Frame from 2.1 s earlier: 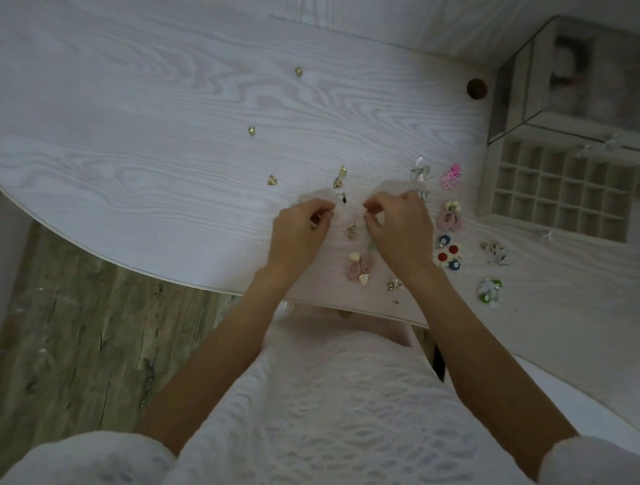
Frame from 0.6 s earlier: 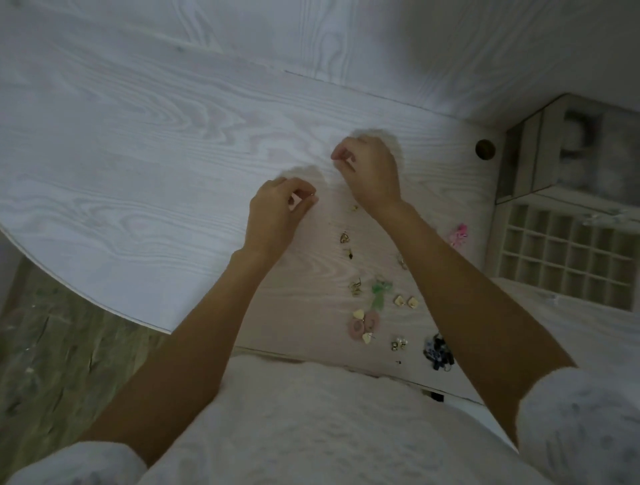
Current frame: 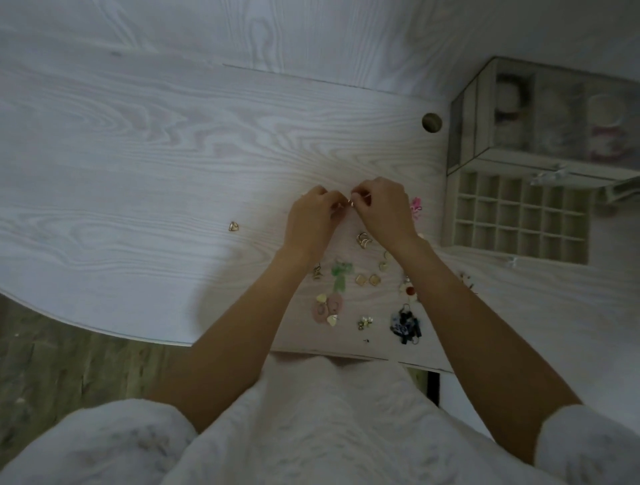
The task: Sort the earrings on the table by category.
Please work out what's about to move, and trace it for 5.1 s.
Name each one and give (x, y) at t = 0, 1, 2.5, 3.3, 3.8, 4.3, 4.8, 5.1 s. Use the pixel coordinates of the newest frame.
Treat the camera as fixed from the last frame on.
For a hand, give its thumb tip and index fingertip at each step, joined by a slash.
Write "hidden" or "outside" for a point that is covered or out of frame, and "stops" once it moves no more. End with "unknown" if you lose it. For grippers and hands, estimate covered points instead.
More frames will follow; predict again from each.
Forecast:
small black drop earring: (307, 239) (307, 239) (337, 223) (337, 225) hidden hidden hidden hidden
gold heart earring: (234, 227) (234, 227) (234, 227) (234, 227) (234, 227) (271, 231) (307, 235) (303, 236)
gold heart earring: (300, 224) (300, 224) (300, 224) (300, 224) (300, 224) (307, 229) (315, 234) (314, 234)
left hand: (344, 205)/(344, 201) (231, 237)/(224, 217) (335, 225)/(334, 220) (333, 218)/(339, 213) (233, 226)/(223, 214) (284, 235)/(284, 225) (306, 240)/(310, 229) (302, 240)/(301, 224)
right hand: (357, 192)/(354, 192) (332, 196)/(313, 175) (364, 225)/(361, 218) (344, 217)/(345, 213) (315, 227)/(315, 213) (313, 231)/(315, 234) (317, 232)/(319, 231) (325, 237)/(317, 228)

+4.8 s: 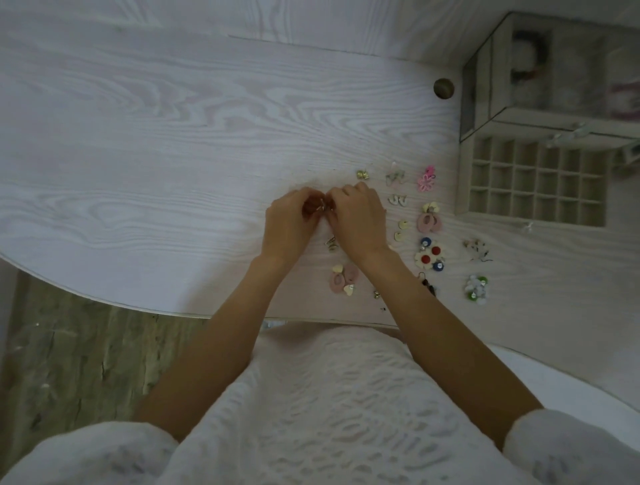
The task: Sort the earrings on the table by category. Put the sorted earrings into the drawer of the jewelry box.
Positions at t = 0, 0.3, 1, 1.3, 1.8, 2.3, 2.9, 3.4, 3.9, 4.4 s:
green and white earring: (472, 292) (472, 292) (472, 292) (472, 292) (465, 288) (488, 284) (484, 206) (475, 202) stops
green and white earring: (482, 283) (482, 283) (482, 283) (482, 283) (479, 281) (534, 258) (479, 194) (479, 196) (472, 196) (472, 196)
left hand: (320, 212)/(323, 200) (316, 212)/(314, 196) (331, 213)/(335, 210) (459, 268)/(463, 251) (470, 292)/(461, 280) (490, 283)/(491, 267) (485, 207)/(484, 199) (469, 201)/(469, 185) (474, 213)/(480, 202) (474, 247)/(470, 234)
right hand: (330, 203)/(332, 203) (338, 208)/(330, 200) (382, 225)/(376, 215) (504, 283)/(498, 271) (480, 288)/(479, 277) (532, 264)/(534, 258) (481, 204)/(478, 190) (497, 198)/(485, 188) (515, 199)/(500, 189) (482, 251)/(480, 233)

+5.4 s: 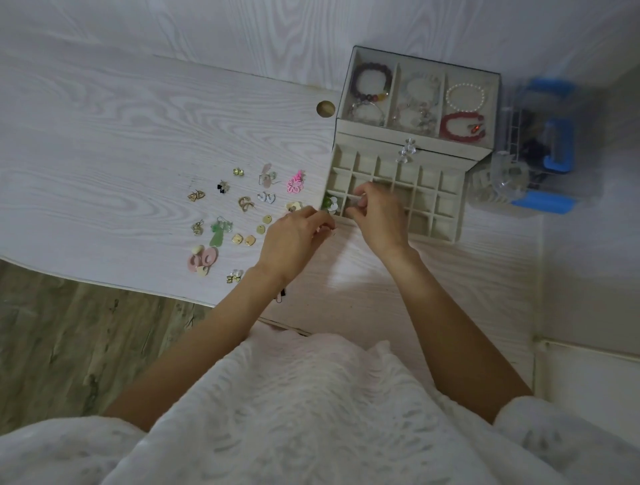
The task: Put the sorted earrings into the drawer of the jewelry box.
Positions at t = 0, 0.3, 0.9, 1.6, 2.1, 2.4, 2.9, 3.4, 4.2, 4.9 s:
white, red and blue flower earring: (281, 245) (281, 245) (281, 245) (281, 245) (284, 238) (295, 241) (335, 232) (378, 212) stops
white, red and blue flower earring: (291, 255) (291, 255) (291, 255) (291, 255) (307, 254) (327, 264) (386, 206) hidden hidden (377, 217)
left hand: (329, 228)/(329, 227) (347, 203)/(349, 201) (339, 201)/(340, 205) (280, 250)/(272, 236) (287, 246)/(280, 231) (295, 251)/(293, 238) (332, 231)/(334, 225) (373, 208)/(373, 202) (359, 215)/(367, 217) (294, 219)/(308, 205)
right hand: (350, 206)/(356, 195) (361, 215)/(361, 212) (362, 216)/(360, 209) (301, 249)/(285, 234) (313, 254)/(304, 237) (330, 261)/(327, 248) (379, 207)/(385, 195) (383, 222)/(386, 207) (384, 211)/(386, 209) (349, 241)/(342, 233)

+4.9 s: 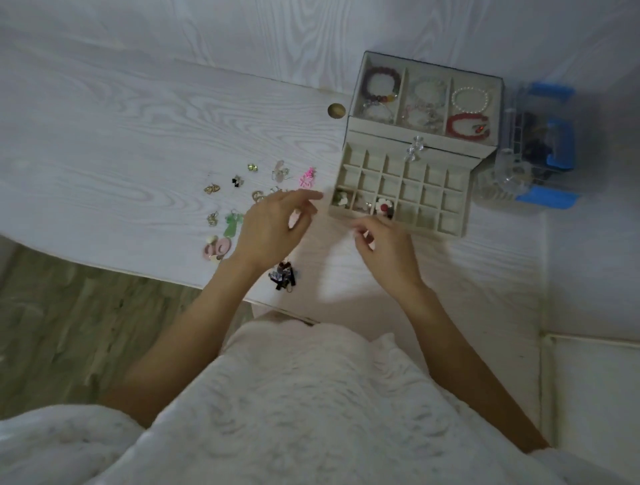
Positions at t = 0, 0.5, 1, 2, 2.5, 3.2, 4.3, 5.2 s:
black ribbon earring: (278, 275) (277, 270) (283, 259) (327, 248) (406, 195) (407, 212) stops
black ribbon earring: (288, 277) (290, 269) (338, 255) (409, 218) stops
left hand: (307, 207)/(321, 195) (276, 277)/(279, 253) (287, 264)/(284, 258) (326, 246)/(335, 239) (408, 199)/(414, 188) (401, 215)/(399, 212) (386, 227)/(394, 218) (390, 224)/(402, 218)
right hand: (358, 232)/(352, 225) (285, 278)/(288, 254) (331, 259)/(343, 239) (395, 215)/(398, 209) (417, 206)/(415, 205) (425, 223)/(417, 211) (416, 218)/(418, 216) (419, 218)/(411, 209)

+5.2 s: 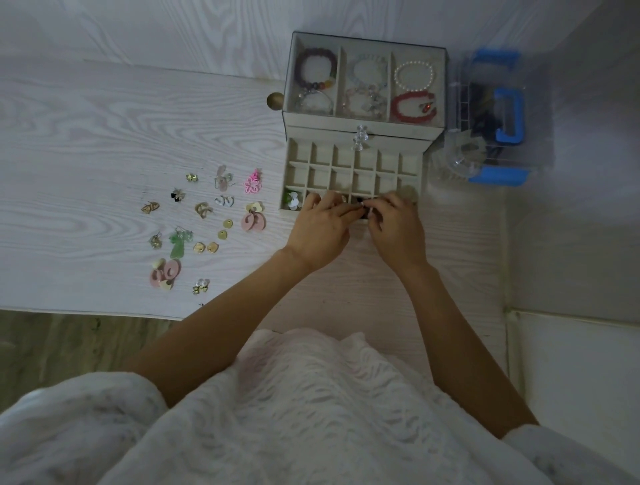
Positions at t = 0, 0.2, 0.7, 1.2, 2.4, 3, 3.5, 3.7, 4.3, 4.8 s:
gold and pearl earrings: (201, 286) (201, 286) (201, 286) (201, 286) (303, 173) (296, 176) stops
pale pink hoop earring with cream heart: (249, 220) (249, 220) (249, 220) (249, 220) (249, 220) (249, 220) (249, 220) (250, 222) (254, 229) (278, 232)
pale pink hoop earring with cream heart: (259, 221) (259, 221) (259, 221) (259, 221) hidden hidden hidden (253, 222) (266, 235) (300, 224)
left hand: (345, 223)/(358, 214) (347, 226)/(357, 218) (277, 231)/(289, 222) (184, 302)/(175, 284) (290, 176)/(297, 169) (251, 194)/(257, 185) (166, 267)/(154, 247) (172, 269)/(148, 257) (240, 247)/(239, 240) (280, 233)/(274, 229)
right hand: (375, 212)/(367, 202) (376, 212)/(370, 200) (335, 224)/(327, 217) (220, 283)/(206, 263) (303, 176)/(302, 170) (297, 188)/(289, 181) (243, 221)/(242, 207) (247, 225)/(249, 214) (257, 240)/(256, 223) (295, 220)/(292, 216)

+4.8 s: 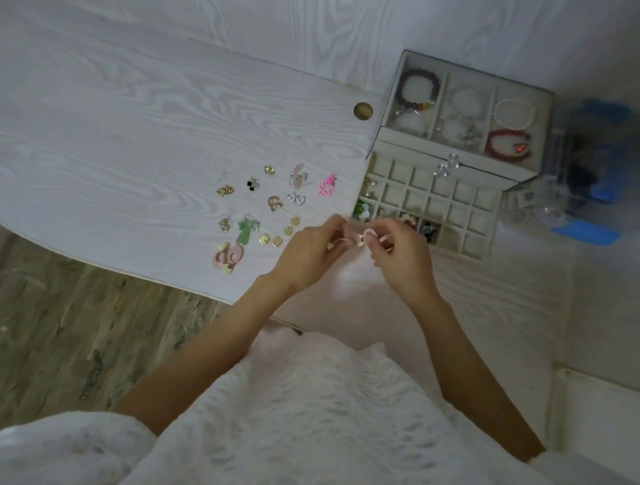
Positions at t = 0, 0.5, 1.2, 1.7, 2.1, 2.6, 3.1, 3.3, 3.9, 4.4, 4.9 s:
pale pink hoop earring with cream heart: (347, 240) (395, 186) (386, 188) (389, 190) (387, 192) (387, 192) hidden hidden hidden hidden hidden
pale pink hoop earring with cream heart: (368, 236) (405, 189) (395, 197) (393, 196) (394, 195) (394, 194) hidden hidden hidden hidden hidden
bright pink flower earrings: (327, 185) (327, 185) (327, 185) (327, 185) (327, 185) (324, 188) (339, 185) (366, 173) (377, 161) (379, 162) (378, 170)
left hand: (351, 242)/(345, 237) (391, 188)/(394, 178) (372, 203)/(384, 192) (368, 205)/(378, 195) (364, 201)/(371, 200) (304, 191)/(302, 176) (332, 189)/(328, 188) (366, 173)/(363, 173) (366, 154)/(366, 151) (366, 158)/(371, 156) (372, 157)/(370, 158)
right hand: (368, 233)/(365, 228) (400, 190)/(405, 180) (403, 204)/(396, 194) (403, 201)/(397, 189) (397, 197)/(394, 179) (332, 181)/(323, 178) (339, 184)/(341, 178) (374, 172)/(379, 160) (400, 177)/(390, 166) (390, 177)/(387, 173) (382, 179)/(385, 165)

